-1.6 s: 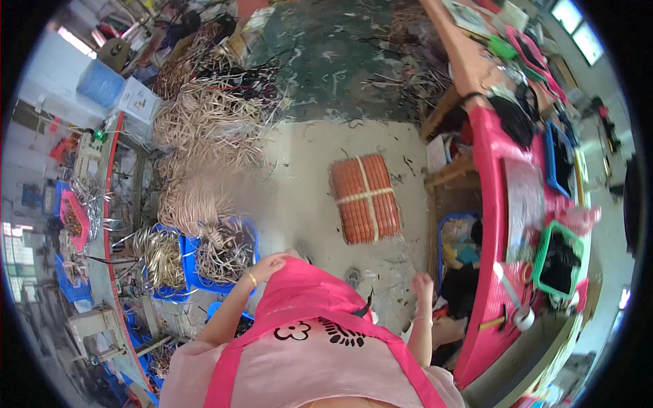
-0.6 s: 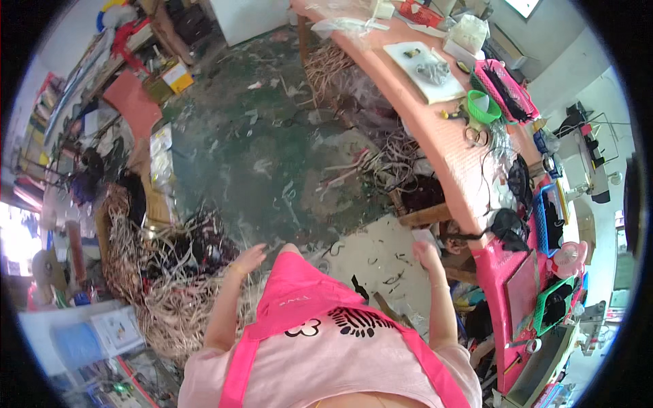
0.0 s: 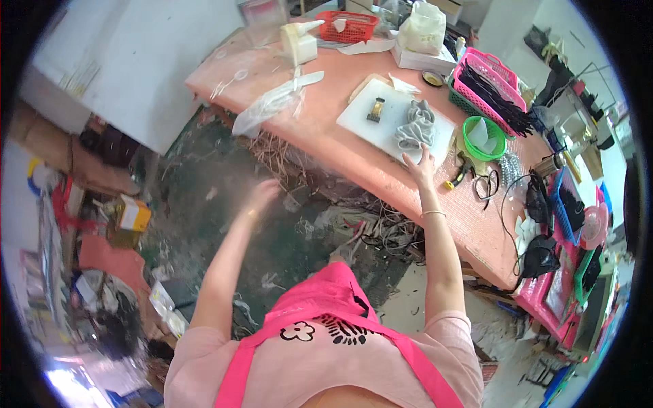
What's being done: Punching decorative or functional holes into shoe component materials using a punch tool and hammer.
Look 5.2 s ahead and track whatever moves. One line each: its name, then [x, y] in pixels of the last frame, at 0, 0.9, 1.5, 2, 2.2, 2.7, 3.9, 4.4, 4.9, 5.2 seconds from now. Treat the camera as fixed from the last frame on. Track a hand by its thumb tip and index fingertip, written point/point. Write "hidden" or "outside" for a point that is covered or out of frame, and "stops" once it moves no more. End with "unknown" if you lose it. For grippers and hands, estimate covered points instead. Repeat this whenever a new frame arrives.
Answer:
white plastic cutting board: [394, 124] [398, 128] [383, 127] [434, 310] [412, 395] outside hidden hidden hidden hidden
gray cloth: [416, 128] [465, 181] [465, 181] [465, 181] [465, 181] [465, 181] hidden hidden hidden hidden
tape-wrapped metal punch: [377, 109] [381, 105] [368, 254] outside outside outside outside outside outside hidden
left hand: [275, 189]/[277, 181] [358, 125]/[356, 129] [325, 141]/[338, 141] [389, 297]/[412, 277] [411, 379]/[418, 372] outside unknown
right hand: [404, 156]/[424, 145] [372, 117]/[386, 107] [359, 254]/[374, 248] [322, 401]/[324, 398] outside outside outside outside outside unknown

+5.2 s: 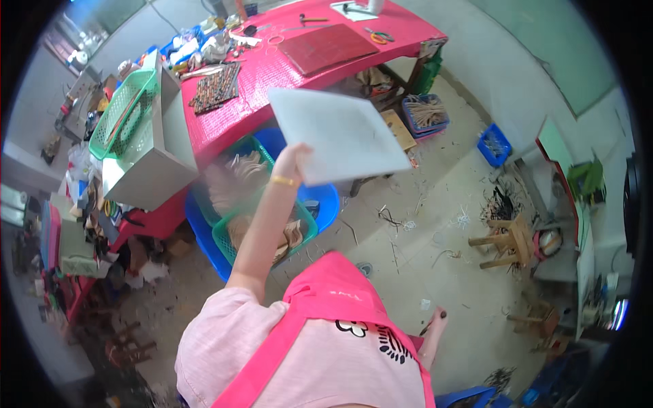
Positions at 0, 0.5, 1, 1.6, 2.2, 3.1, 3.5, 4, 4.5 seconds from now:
white plastic cutting board: [339, 136] [326, 45] [326, 47] [321, 48] [321, 48] [321, 48] [321, 48] [321, 48] [334, 65]
tape-wrapped metal punch: [437, 319] [447, 200] [429, 139] [329, 125] [298, 111] [261, 84] [265, 78] [275, 78] [275, 86]
yellowish wax lump: hidden hidden hidden hidden hidden [232, 23] [235, 24] [257, 62] [256, 64]
left hand: [307, 148]/[310, 142] [320, 47]/[320, 48] [311, 70]/[307, 66] [340, 131]/[338, 131] [304, 109]/[305, 111] [261, 82]/[261, 83] [267, 75]/[265, 76] [279, 75]/[278, 75] [277, 84]/[278, 85]
right hand: [436, 309]/[435, 308] [440, 200]/[440, 199] [422, 139]/[421, 136] [332, 120]/[324, 114] [410, 123]/[412, 123] [244, 24]/[240, 22] [242, 20]/[242, 19] [278, 59]/[271, 58] [376, 43]/[373, 37]

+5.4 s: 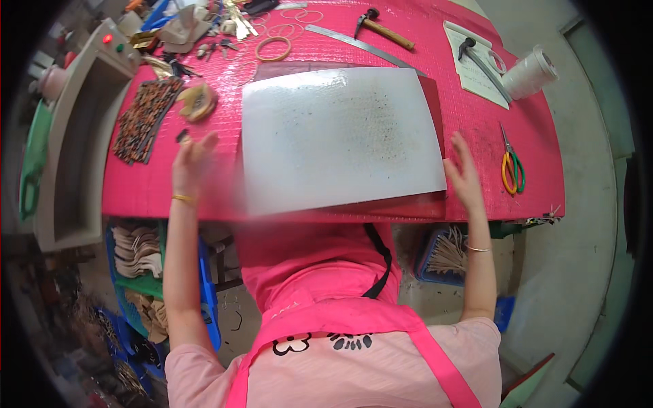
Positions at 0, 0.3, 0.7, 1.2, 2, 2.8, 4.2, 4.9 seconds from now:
tape-wrapped metal punch: [194, 146] [245, 155] [222, 151] [182, 245] [186, 209] [161, 121] [233, 81] [268, 129]
narrow floral strap panel: hidden hidden hidden [170, 122] [319, 122] [336, 141] stops
gray-handled claw hammer: [483, 67] [483, 67] [483, 67] [483, 67] [483, 67] [488, 60] [498, 142] [476, 187]
left hand: [191, 142]/[203, 142] [242, 143]/[252, 145] [217, 141]/[229, 142] [178, 241]/[195, 241] [177, 204]/[191, 200] [169, 121]/[166, 114] [239, 87]/[238, 81] [283, 129]/[284, 123]
right hand: [453, 161]/[462, 137] [430, 167]/[441, 141] [445, 157]/[454, 135] [172, 92]/[184, 67] [376, 96]/[383, 77] [503, 77]/[506, 74] [496, 185]/[486, 184] [485, 213]/[494, 200]

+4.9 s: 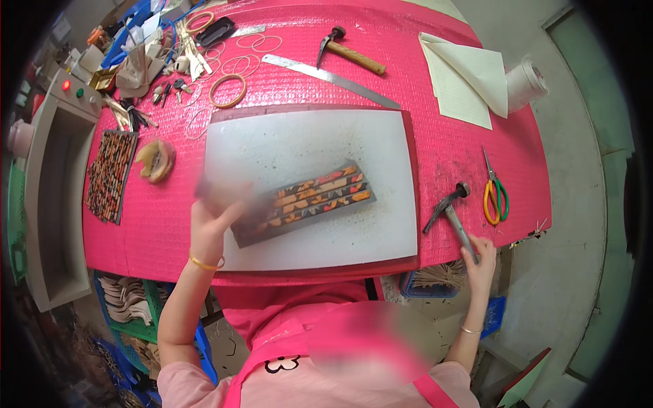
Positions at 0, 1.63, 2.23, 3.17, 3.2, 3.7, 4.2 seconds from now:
tape-wrapped metal punch: [225, 202] [234, 188] [312, 139] [326, 147] [326, 147] [332, 150] [338, 153]
gray-handled claw hammer: [456, 222] [457, 227] [464, 216] [513, 210] [512, 209] [472, 122] hidden
wooden-handled hammer: [351, 54] [472, 120] stops
left hand: [239, 203]/[242, 191] [244, 200]/[243, 187] [319, 152]/[311, 147] [328, 166]/[315, 155] [328, 166]/[315, 156] [332, 167]/[315, 162] [338, 167]/[323, 162]
right hand: [465, 249]/[475, 234] [483, 160]/[485, 145] [482, 251]/[486, 234] [497, 254]/[486, 244] [495, 254]/[485, 243] [483, 220]/[486, 172] unknown

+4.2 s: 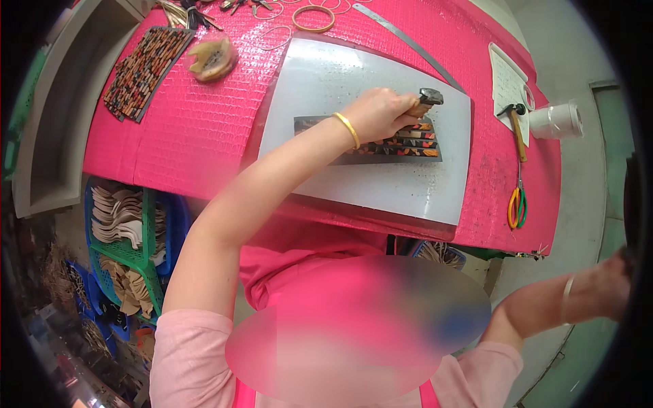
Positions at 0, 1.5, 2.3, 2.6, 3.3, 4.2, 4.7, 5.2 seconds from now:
tape-wrapped metal punch: [420, 107] [414, 109] [422, 121] [415, 109] [421, 121] [419, 118] [419, 127] [425, 135]
gray-handled claw hammer: hidden [464, 170] [464, 170] [463, 170] [564, 162] [466, 177] stops
left hand: [416, 120]/[403, 110] [411, 124]/[404, 112] [414, 125]/[400, 114] [417, 126]/[408, 117] [415, 138]/[404, 126] [418, 134]/[410, 122] [415, 145]/[404, 132] [418, 148]/[403, 136]

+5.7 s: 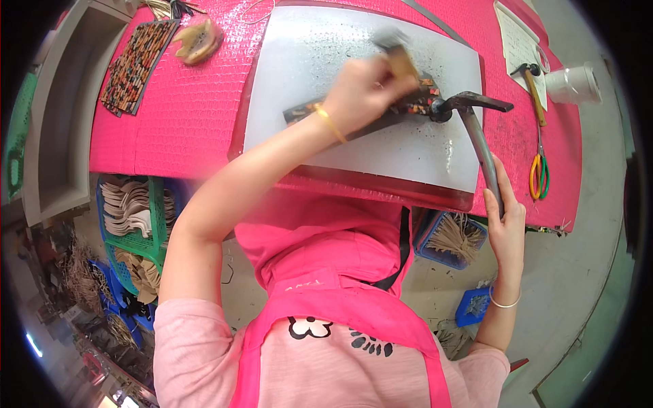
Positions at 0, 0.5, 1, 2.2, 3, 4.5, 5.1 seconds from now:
tape-wrapped metal punch: [402, 67] [268, 121] [301, 98] [199, 141] [195, 173] [152, 197] [177, 28]
narrow floral strap panel: [365, 110] [365, 110] [365, 110] [365, 110] [361, 101] hidden outside
wide floral strap panel: [138, 65] [138, 65] [138, 65] [138, 65] [138, 65] [262, 19] [356, 100]
gray-handled claw hammer: [476, 141] [510, 168] [510, 185] stops
left hand: [410, 85]/[395, 79] [280, 130]/[280, 119] [314, 104]/[315, 99] [194, 145]/[202, 130] [190, 175]/[197, 159] [145, 197]/[149, 190] [185, 28]/[179, 28]
right hand: [492, 198]/[496, 168] [500, 190]/[508, 166] [450, 114]/[441, 90] [490, 230]/[485, 211] [369, 105]/[371, 78] outside [429, 244]/[425, 228]

